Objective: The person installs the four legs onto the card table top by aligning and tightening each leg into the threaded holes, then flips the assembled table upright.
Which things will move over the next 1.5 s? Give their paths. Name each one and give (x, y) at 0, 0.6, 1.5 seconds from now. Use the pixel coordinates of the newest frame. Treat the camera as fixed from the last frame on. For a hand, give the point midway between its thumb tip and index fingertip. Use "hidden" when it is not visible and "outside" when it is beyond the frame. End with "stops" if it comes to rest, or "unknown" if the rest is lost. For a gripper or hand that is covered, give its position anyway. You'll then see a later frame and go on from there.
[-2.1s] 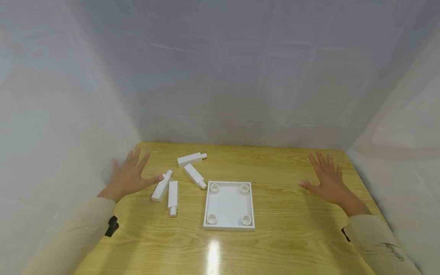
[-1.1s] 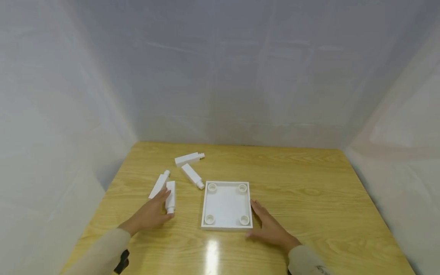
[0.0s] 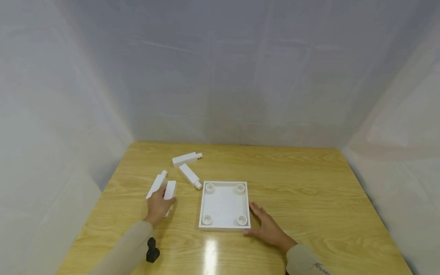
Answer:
white square table leg: (169, 196) (168, 194) (177, 183)
left hand: (168, 190) (163, 187) (172, 178)

